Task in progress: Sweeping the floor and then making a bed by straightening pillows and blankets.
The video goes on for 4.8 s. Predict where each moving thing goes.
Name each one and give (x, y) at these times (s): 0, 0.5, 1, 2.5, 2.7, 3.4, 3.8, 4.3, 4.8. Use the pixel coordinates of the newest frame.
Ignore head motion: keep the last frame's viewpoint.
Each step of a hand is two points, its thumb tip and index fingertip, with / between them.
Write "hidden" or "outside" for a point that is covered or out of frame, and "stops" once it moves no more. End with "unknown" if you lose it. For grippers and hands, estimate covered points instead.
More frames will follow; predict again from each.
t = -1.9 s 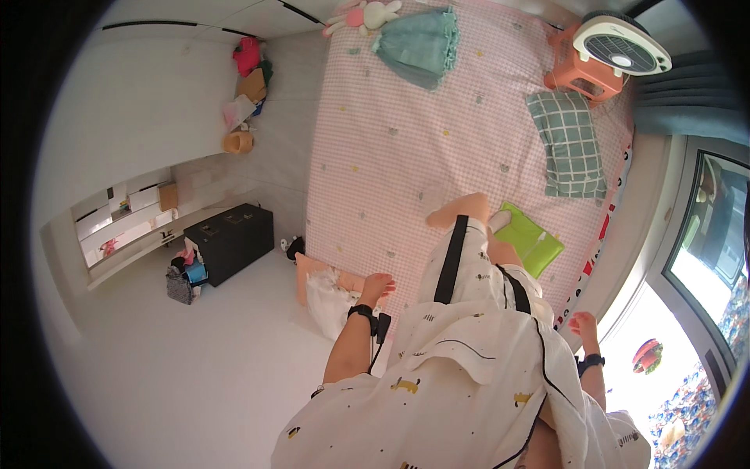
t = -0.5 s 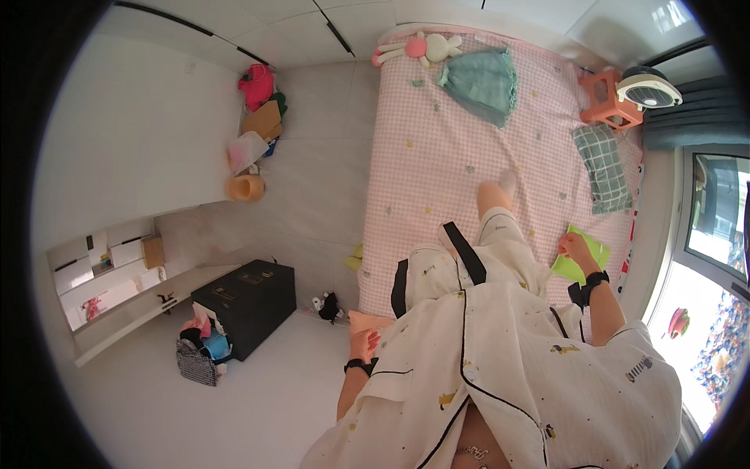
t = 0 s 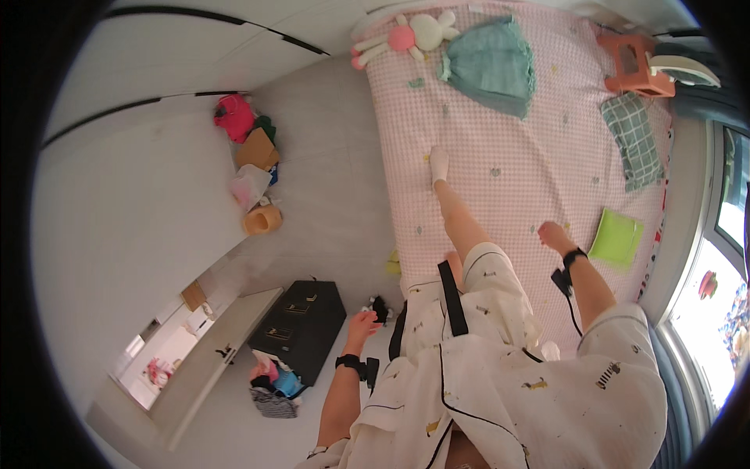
left hand: (375, 313)/(377, 314) (385, 242)/(364, 229) (358, 233)/(353, 207) (310, 254)/(311, 257) (292, 263)/(294, 263) (304, 266)/(306, 266) (316, 272)/(318, 270) (342, 250)/(347, 251) (332, 277)/(335, 277)
right hand: (539, 225)/(542, 227) (432, 149)/(430, 147) (422, 138)/(424, 135) (379, 354)/(379, 353) (359, 341)/(361, 338) (381, 342)/(381, 339) (386, 351)/(386, 348) (349, 345)/(349, 343) (429, 353)/(434, 359)

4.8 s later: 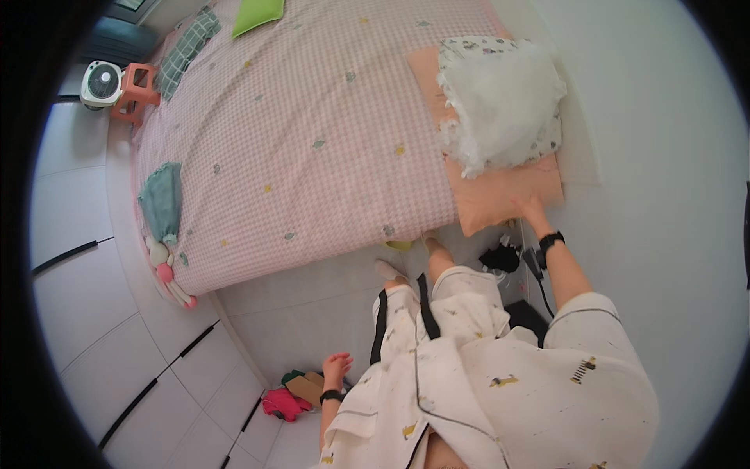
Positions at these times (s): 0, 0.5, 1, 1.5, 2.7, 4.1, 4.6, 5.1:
white frilly cloth: (499, 106) (431, 134) (364, 285) (507, 233) (514, 158) hidden hidden hidden
pink gingham bed sheet: (305, 135) (305, 135) (305, 135) (305, 135) (305, 135) (305, 135) (305, 135) (196, 122)
left hand: (343, 361)/(346, 356) (338, 331)/(345, 328) (343, 293)/(352, 279) (337, 285)/(340, 285) (331, 389)/(334, 387) (142, 231)/(144, 231) (140, 149)/(137, 145) (140, 135)/(138, 132)
right hand: (513, 186)/(534, 172) (416, 217)/(408, 196) (396, 298)/(373, 251) (542, 229)/(543, 201) (383, 232)/(382, 224) (185, 188)/(188, 182) (190, 179)/(192, 167) (195, 175)/(196, 173)

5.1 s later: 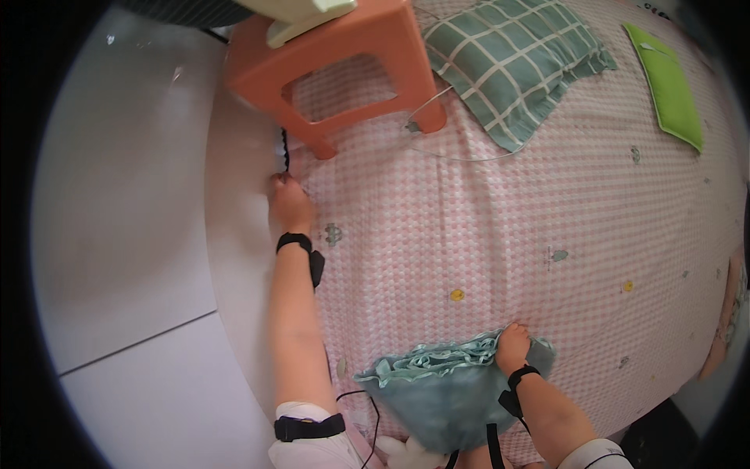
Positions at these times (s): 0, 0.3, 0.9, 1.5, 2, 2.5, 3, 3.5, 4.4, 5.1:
green checked pillow: (516, 64) (516, 64) (516, 64) (516, 64) (516, 64) (516, 64) (516, 39) (644, 96) (651, 98) (651, 98)
pink gingham bed sheet: (516, 223) (529, 233) (547, 227) (593, 232) (594, 232) (597, 227) (610, 187) (610, 187) (610, 187) (571, 91)
left hand: (299, 192)/(286, 179) (309, 198)/(297, 204) (294, 182)/(286, 178) (351, 187)/(326, 167) (505, 234)/(494, 210) (494, 227)/(487, 199) (505, 82)/(489, 67) (692, 95)/(685, 91) (621, 170)/(609, 149) outside
right hand: (507, 332)/(510, 329) (504, 333)/(508, 329) (502, 335)/(507, 330) (499, 339)/(503, 336) (500, 341)/(501, 334) (660, 257)/(671, 249) (653, 264)/(664, 255) (647, 265)/(659, 254) (667, 79)/(670, 66) (640, 96)/(645, 80)

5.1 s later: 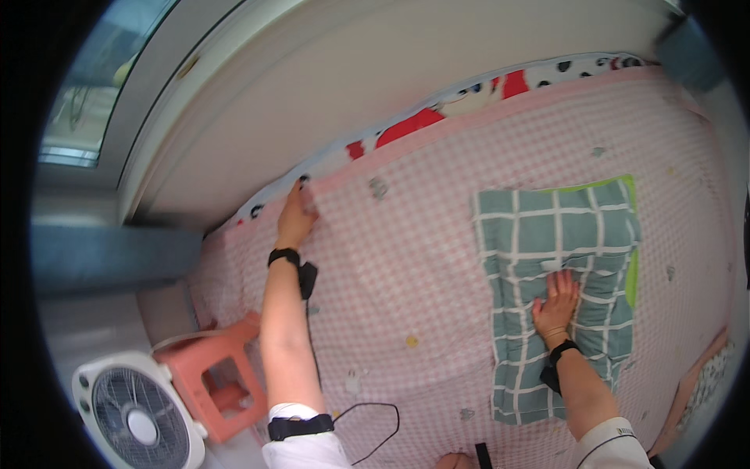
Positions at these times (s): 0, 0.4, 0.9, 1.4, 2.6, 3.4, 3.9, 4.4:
green checked pillow: (558, 293) (558, 293) (558, 293) (558, 293) (651, 297) (725, 285) stops
lime green pillow: (630, 234) (630, 234) (630, 234) (630, 234) (745, 273) (695, 338) stops
pink gingham bed sheet: (445, 287) (438, 274) (498, 358) stops
left hand: (302, 215)/(289, 193) (286, 199)/(278, 205) (396, 125)/(381, 129) (443, 294)/(443, 304) (474, 374)/(469, 378) (477, 355)/(469, 353) outside outside
right hand: (532, 298)/(545, 273) (530, 303)/(542, 280) (528, 305)/(540, 283) (528, 305)/(540, 282) (717, 330)/(711, 322) (530, 466)/(549, 456) (552, 464)/(562, 451) outside

